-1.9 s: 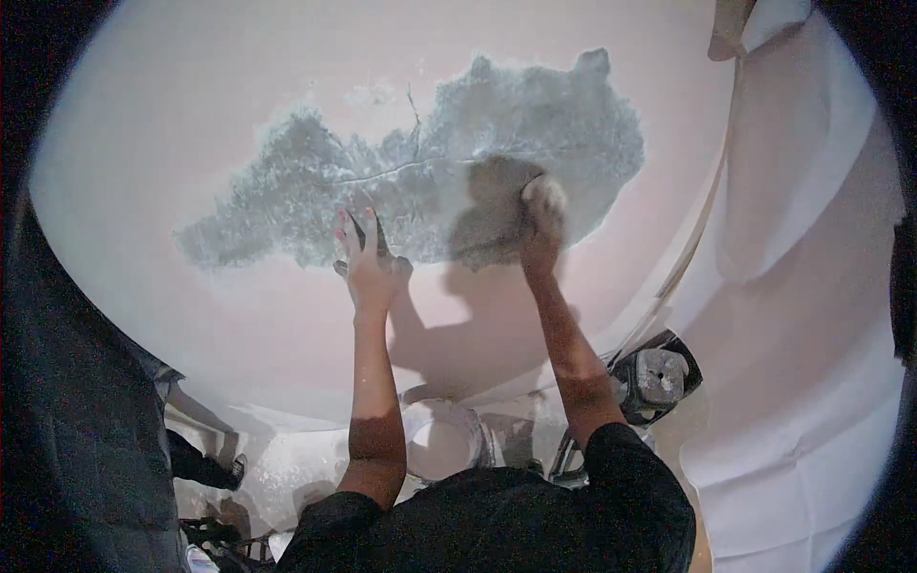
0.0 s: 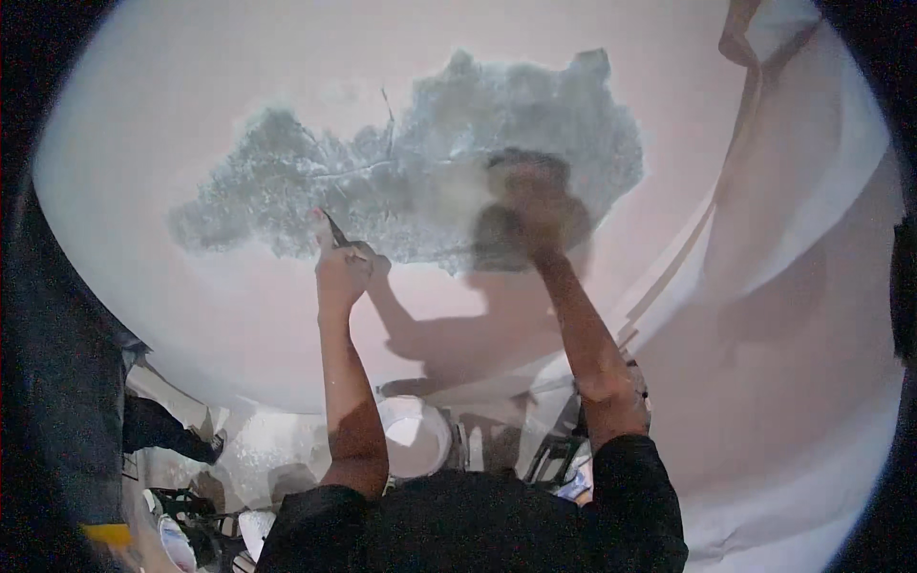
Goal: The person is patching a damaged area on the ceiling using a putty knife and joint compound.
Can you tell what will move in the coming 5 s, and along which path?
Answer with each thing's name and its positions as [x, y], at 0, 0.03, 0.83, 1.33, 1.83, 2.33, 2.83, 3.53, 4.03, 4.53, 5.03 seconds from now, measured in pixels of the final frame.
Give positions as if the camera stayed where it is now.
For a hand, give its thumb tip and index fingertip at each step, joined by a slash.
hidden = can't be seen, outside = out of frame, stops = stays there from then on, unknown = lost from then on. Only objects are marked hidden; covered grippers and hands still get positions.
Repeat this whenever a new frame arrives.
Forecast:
reddish-brown sandpaper with pale backing: [502, 193] [483, 203] [462, 330] [440, 368] [424, 394] [536, 153] [575, 130] [558, 121] [544, 128] [543, 120] [550, 124]
left hand: [358, 273]/[354, 266] [361, 272]/[357, 266] [458, 340]/[452, 335] [433, 364]/[425, 362] [413, 393]/[418, 385] [475, 168]/[488, 127] [418, 154]/[424, 123] [416, 157]/[420, 123] [415, 158]/[419, 125] [419, 159]/[423, 120] [428, 162]/[425, 123]
right hand: [517, 213]/[513, 189] [505, 232]/[494, 209] [476, 332]/[476, 339] [461, 385]/[460, 375] [427, 405]/[427, 387] [498, 151]/[537, 126] [522, 122]/[570, 96] [522, 145]/[539, 107] [493, 151]/[521, 104] [495, 156]/[498, 104] [494, 154]/[500, 103]

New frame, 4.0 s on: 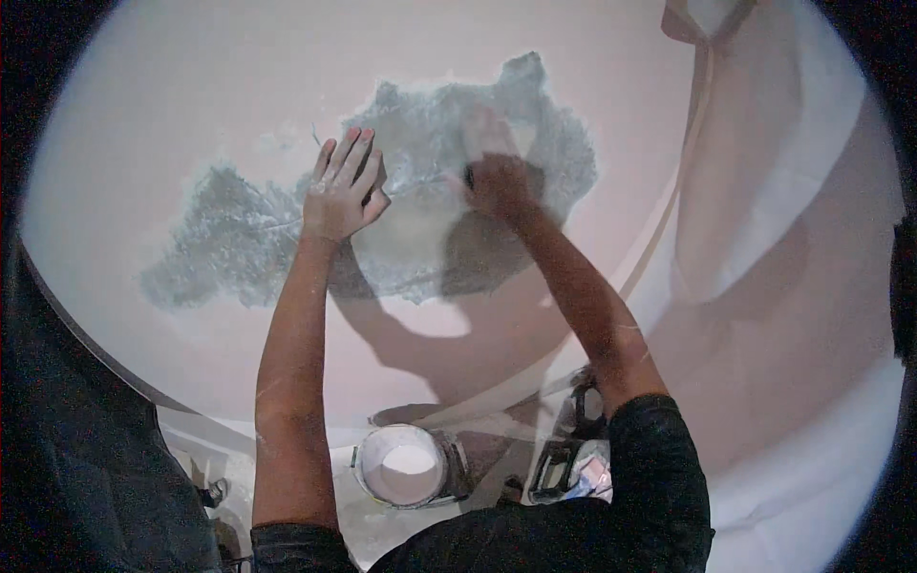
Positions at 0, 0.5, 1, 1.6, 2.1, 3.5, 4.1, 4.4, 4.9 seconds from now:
reddish-brown sandpaper with pale backing: [506, 140] [502, 133] [510, 137] [505, 140] [490, 157] [498, 178] [528, 179] [470, 258] [442, 281]
right hand: [456, 170]/[480, 118] [456, 176]/[454, 122] [455, 174]/[455, 121] [453, 175]/[454, 122] [470, 198]/[458, 166] [499, 187]/[496, 152] [504, 200]/[495, 165] [475, 278]/[450, 258] [436, 290]/[415, 275]

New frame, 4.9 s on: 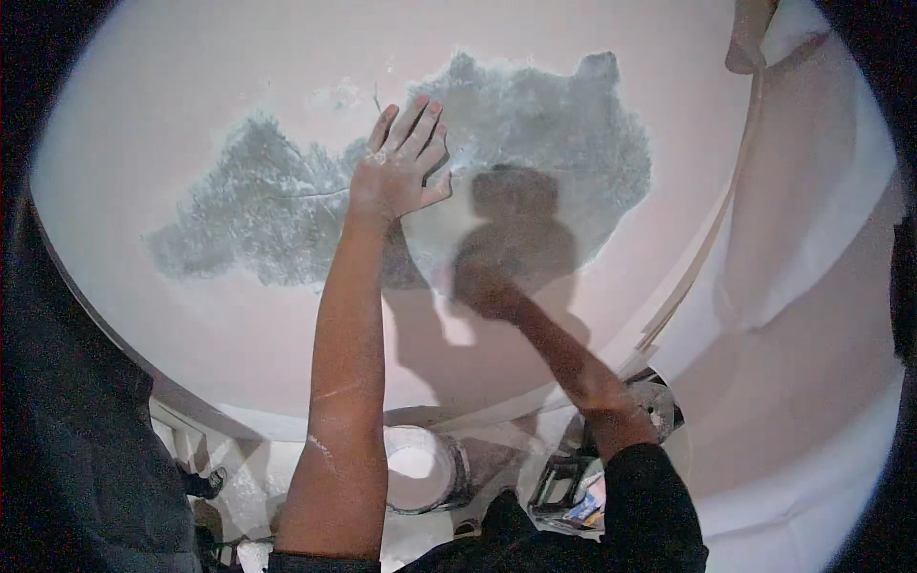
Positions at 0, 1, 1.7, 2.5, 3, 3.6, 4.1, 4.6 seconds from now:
reddish-brown sandpaper with pale backing: [477, 279] [598, 211] [378, 190] [472, 210] [313, 186] [345, 170] [231, 322] [287, 362]
left hand: [443, 172]/[440, 133] [363, 254]/[329, 216] [294, 283]/[238, 243] [225, 304]/[192, 274] [219, 318]/[194, 281] [206, 326]/[186, 290] [218, 336]/[214, 314] [272, 360]/[269, 355]
right hand: [469, 288]/[450, 270] [564, 196]/[609, 187] [380, 198]/[406, 165] [427, 200]/[437, 204] [296, 203]/[300, 170] [314, 181]/[350, 155] [228, 321]/[236, 319] [287, 374]/[300, 360]

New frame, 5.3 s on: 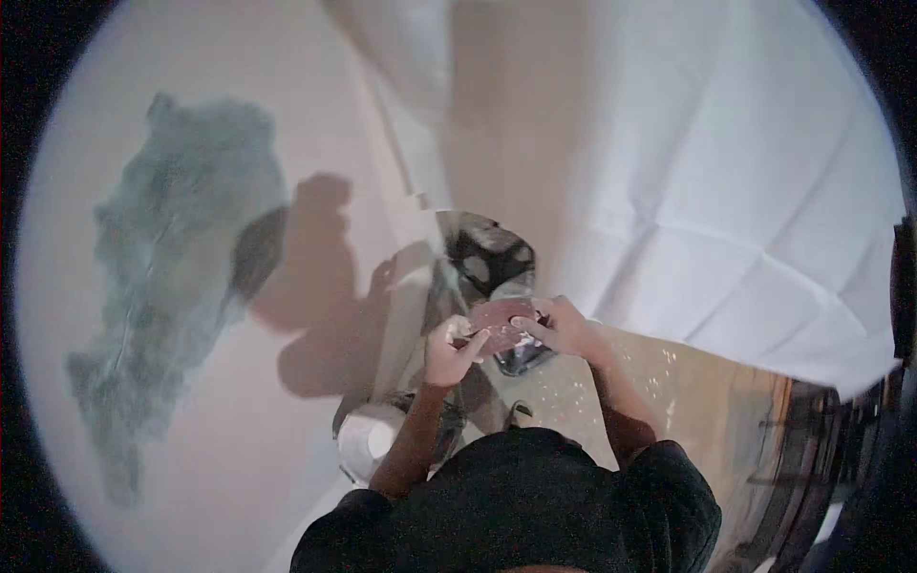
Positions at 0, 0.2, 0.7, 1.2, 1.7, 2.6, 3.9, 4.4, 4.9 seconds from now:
reddish-brown sandpaper with pale backing: [502, 322] [571, 332] [561, 339] [538, 349] [531, 319] [522, 330] [513, 319] stops
putty knife with orange handle: [543, 326] [543, 326] [543, 326] [543, 326] [543, 326] [554, 325] [474, 328] [388, 334] [318, 362]
left hand: [483, 333]/[476, 328] [553, 330]/[545, 320] [558, 337]/[558, 317] [528, 346]/[524, 330] [519, 322]/[518, 314] [516, 328]/[500, 324] [487, 337]/[492, 345] [394, 321]/[413, 313] [321, 365]/[337, 365]
right hand: [519, 322]/[517, 309] [581, 344]/[580, 332] [574, 353]/[582, 336] [549, 357]/[555, 342] [560, 322]/[566, 299] [540, 342]/[548, 340] [483, 367]/[479, 353] [418, 366]/[415, 358] [353, 399]/[349, 390]

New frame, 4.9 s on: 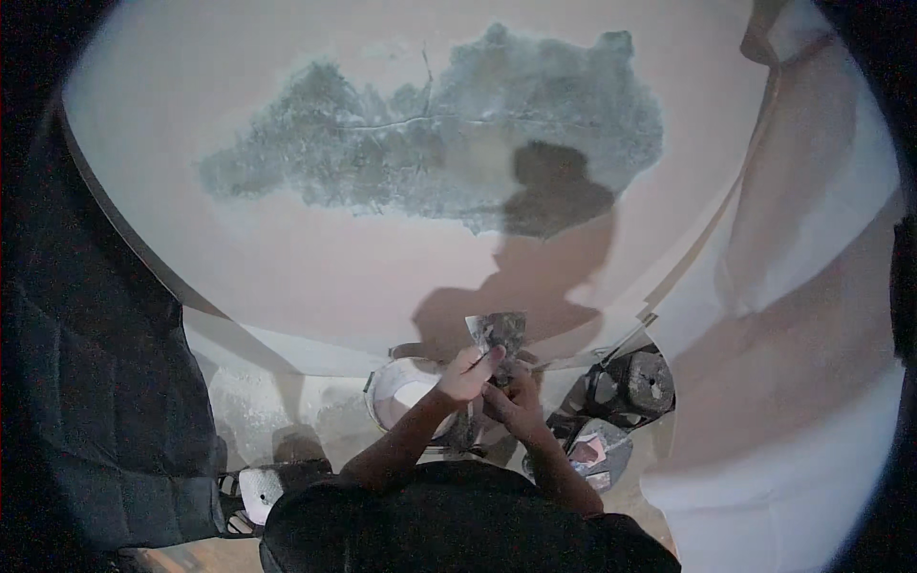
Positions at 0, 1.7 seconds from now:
putty knife with orange handle: [497, 342] [496, 311]
left hand: [497, 347]/[502, 358] [495, 292]/[516, 292]
right hand: [480, 389]/[480, 375] [499, 337]/[496, 352]

